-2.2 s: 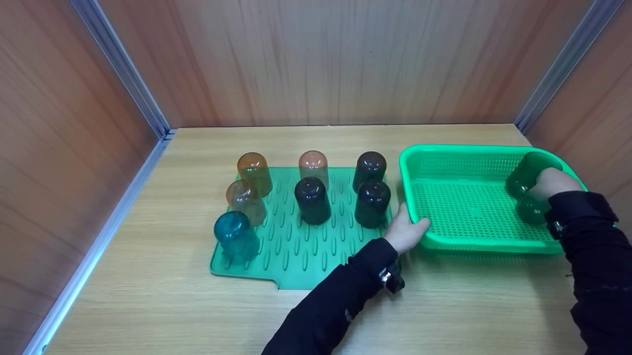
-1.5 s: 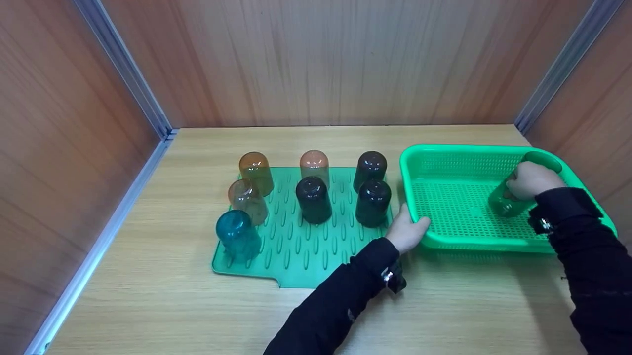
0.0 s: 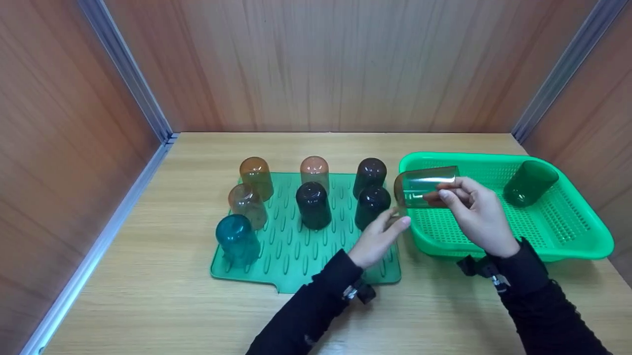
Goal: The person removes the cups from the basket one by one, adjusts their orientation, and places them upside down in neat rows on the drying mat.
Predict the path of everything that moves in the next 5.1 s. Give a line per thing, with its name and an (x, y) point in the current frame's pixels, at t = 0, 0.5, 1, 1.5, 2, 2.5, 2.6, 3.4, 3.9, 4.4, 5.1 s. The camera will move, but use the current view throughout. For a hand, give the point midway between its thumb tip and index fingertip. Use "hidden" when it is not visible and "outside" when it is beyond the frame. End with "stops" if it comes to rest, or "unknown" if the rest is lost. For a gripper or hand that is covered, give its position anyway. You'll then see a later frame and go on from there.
translucent amber cup: (427, 187) (383, 206) (370, 205) (361, 204) (346, 214) (317, 241) stops
left hand: (397, 210) (355, 187) (353, 189) (348, 187) (338, 197) (326, 222) (325, 228) (326, 231) (329, 219) (366, 208) (408, 233)
right hand: (434, 192) (398, 211) (380, 215) (373, 220) (363, 234) (366, 262) (367, 264) unknown

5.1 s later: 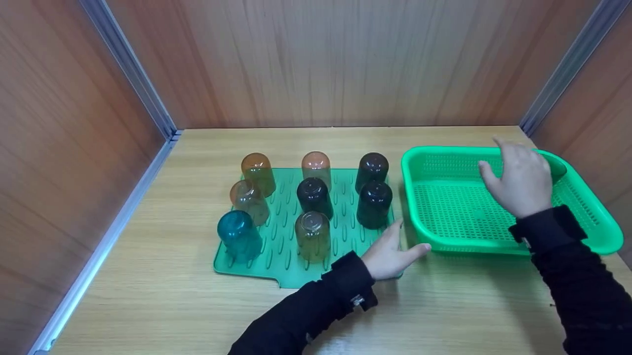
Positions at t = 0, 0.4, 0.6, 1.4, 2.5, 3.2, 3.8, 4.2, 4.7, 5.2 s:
translucent amber-brown cup: (548, 175) (548, 175) (548, 175) (535, 179) (461, 155) (411, 168) (394, 184) (375, 193) (370, 194) (368, 195)
left hand: (408, 229) (419, 220) (421, 214) (418, 213) (419, 213) (406, 211) (367, 184) (353, 176) (352, 179) (350, 181)
right hand: (484, 151) (516, 150) (524, 156) (517, 186) (462, 155) (419, 173) (405, 195) (385, 208) (380, 211) (376, 216)

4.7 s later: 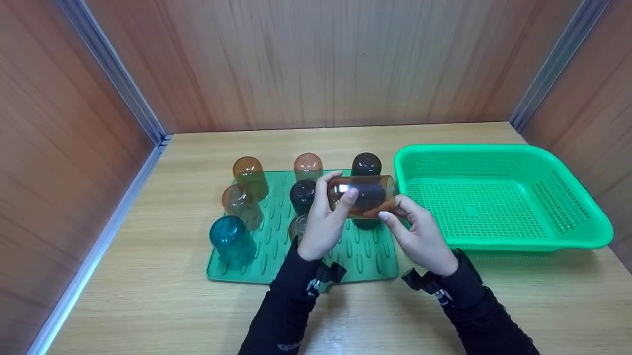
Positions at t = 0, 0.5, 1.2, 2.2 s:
translucent amber-brown cup: (360, 197) (358, 198) (366, 221) (372, 239)
left hand: (344, 181) (342, 183) (369, 209) (386, 234)
right hand: (373, 212) (370, 217) (376, 253) (386, 276)

